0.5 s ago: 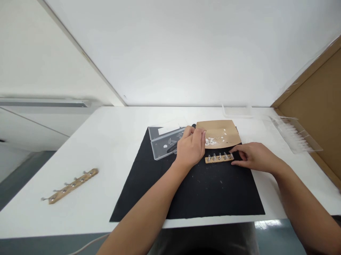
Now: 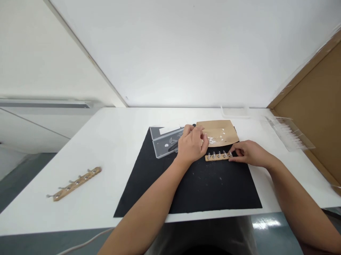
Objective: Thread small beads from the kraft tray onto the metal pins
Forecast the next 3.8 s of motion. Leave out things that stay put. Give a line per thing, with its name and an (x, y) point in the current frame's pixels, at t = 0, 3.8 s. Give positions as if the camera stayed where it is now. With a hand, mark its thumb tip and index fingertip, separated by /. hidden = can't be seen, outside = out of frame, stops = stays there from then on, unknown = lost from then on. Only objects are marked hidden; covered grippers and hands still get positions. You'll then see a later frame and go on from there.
left hand: (204, 135)/(205, 128) (206, 137)/(212, 134)

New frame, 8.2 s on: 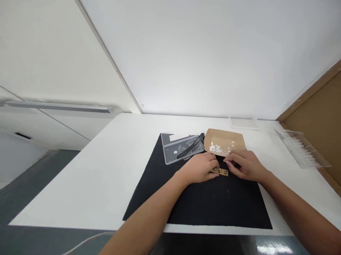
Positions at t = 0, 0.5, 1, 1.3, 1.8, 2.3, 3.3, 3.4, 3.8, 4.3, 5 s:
left hand: (217, 175)/(216, 170) (219, 176)/(216, 170) (213, 174)/(214, 169) (214, 173)/(213, 170) (217, 170)/(215, 172) (216, 170)/(213, 172) (213, 170)/(213, 169) (213, 170)/(213, 169) (214, 170)/(214, 170) (210, 171)/(211, 168) (203, 169)/(204, 170)
right hand: (227, 162)/(226, 163) (225, 172)/(225, 172) (223, 174)/(223, 169) (222, 173)/(223, 172) (223, 171)/(226, 174) (224, 172)/(227, 172) (228, 172)/(229, 172) (228, 171)/(229, 172) (223, 174)/(224, 168) (221, 173)/(220, 171) (221, 175)/(221, 171)

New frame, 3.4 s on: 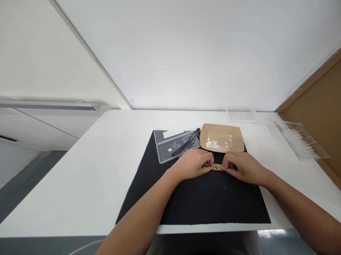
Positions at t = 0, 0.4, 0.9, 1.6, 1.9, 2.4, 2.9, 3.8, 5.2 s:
left hand: (210, 166)/(210, 166) (211, 167)/(211, 166) (207, 168)/(208, 165) (200, 166)/(201, 167) (203, 166)/(200, 168) (203, 165)/(203, 166) (199, 162)/(201, 167) (202, 164)/(199, 165) (196, 165)/(200, 167)
right hand: (226, 167)/(227, 168) (221, 170)/(221, 164) (218, 170)/(217, 167) (219, 172)/(218, 167) stops

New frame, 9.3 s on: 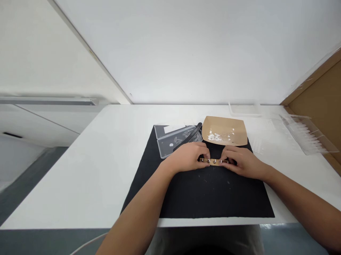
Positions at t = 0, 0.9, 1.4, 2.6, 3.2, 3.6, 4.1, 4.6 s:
wooden strip with metal pins: (215, 162) (213, 164) (213, 164) (217, 164) (218, 164) (217, 164) (216, 169) (215, 171)
left hand: (207, 165)/(208, 163) (204, 169)/(209, 166) (205, 169)/(209, 165) (208, 167)/(212, 163) (208, 166)/(210, 163) (207, 165)/(209, 165) (212, 172)/(212, 170) (215, 172)/(214, 171)
right hand: (223, 164)/(222, 163) (267, 128)/(269, 130) (264, 144)/(265, 144) unknown

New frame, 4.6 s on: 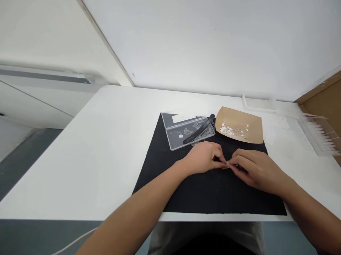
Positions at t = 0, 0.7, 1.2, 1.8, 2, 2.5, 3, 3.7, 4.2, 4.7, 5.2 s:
wooden strip with metal pins: (228, 166) (227, 166) (227, 166) (227, 166) (227, 166) (230, 163) (229, 165) hidden hidden (237, 162) (237, 162)
right hand: (233, 167)/(232, 167) (232, 166)/(233, 167) (233, 166)/(232, 166) (232, 166)/(233, 168) (232, 167)/(233, 168) (231, 166)/(235, 169) (232, 166)/(229, 163) (232, 162)/(225, 163) (229, 165)/(229, 165) (275, 144)/(277, 144) (270, 145)/(271, 146)

